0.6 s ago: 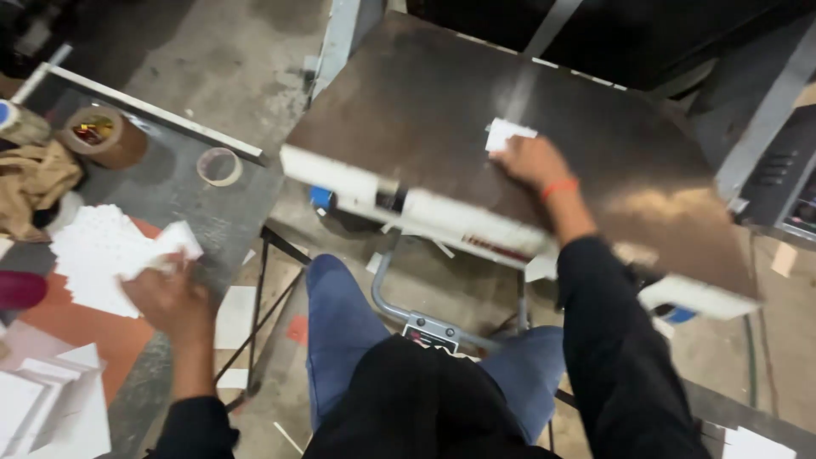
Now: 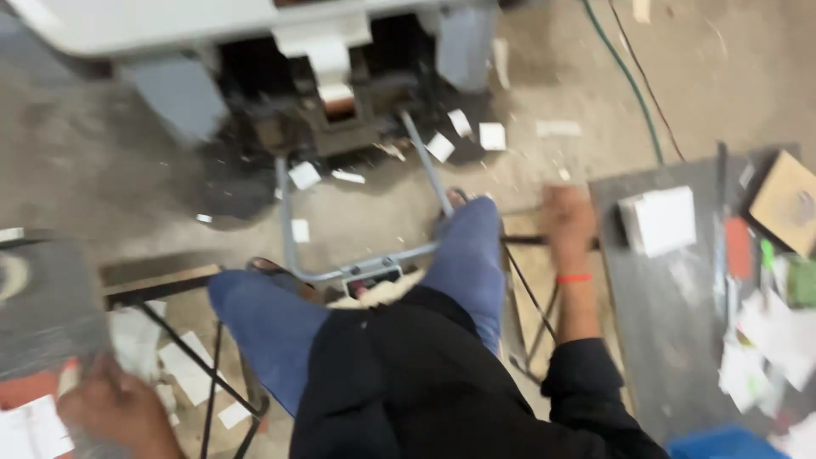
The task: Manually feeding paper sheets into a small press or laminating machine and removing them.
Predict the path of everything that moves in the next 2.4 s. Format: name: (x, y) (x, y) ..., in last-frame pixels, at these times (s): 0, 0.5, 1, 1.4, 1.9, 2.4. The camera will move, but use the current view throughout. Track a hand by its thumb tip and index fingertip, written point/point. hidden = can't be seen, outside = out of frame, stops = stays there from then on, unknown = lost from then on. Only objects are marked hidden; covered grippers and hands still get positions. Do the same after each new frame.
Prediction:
small white paper card: hidden (671, 223) (651, 239) stops
small white paper card: (70, 377) (218, 316) (350, 261) (322, 122) (309, 66) hidden
small white paper card: hidden hidden hidden hidden (8, 410) (125, 341)
left hand: (119, 379)/(106, 364) (334, 292)/(332, 277) (357, 274)/(353, 271) (363, 181)/(342, 140) (56, 432)/(36, 423) (162, 362)/(144, 349)
right hand: (548, 198)/(544, 193) (643, 247)/(659, 254) (708, 235)/(702, 220) (392, 153)/(371, 128) (310, 91)/(324, 83) (386, 207)/(384, 201)

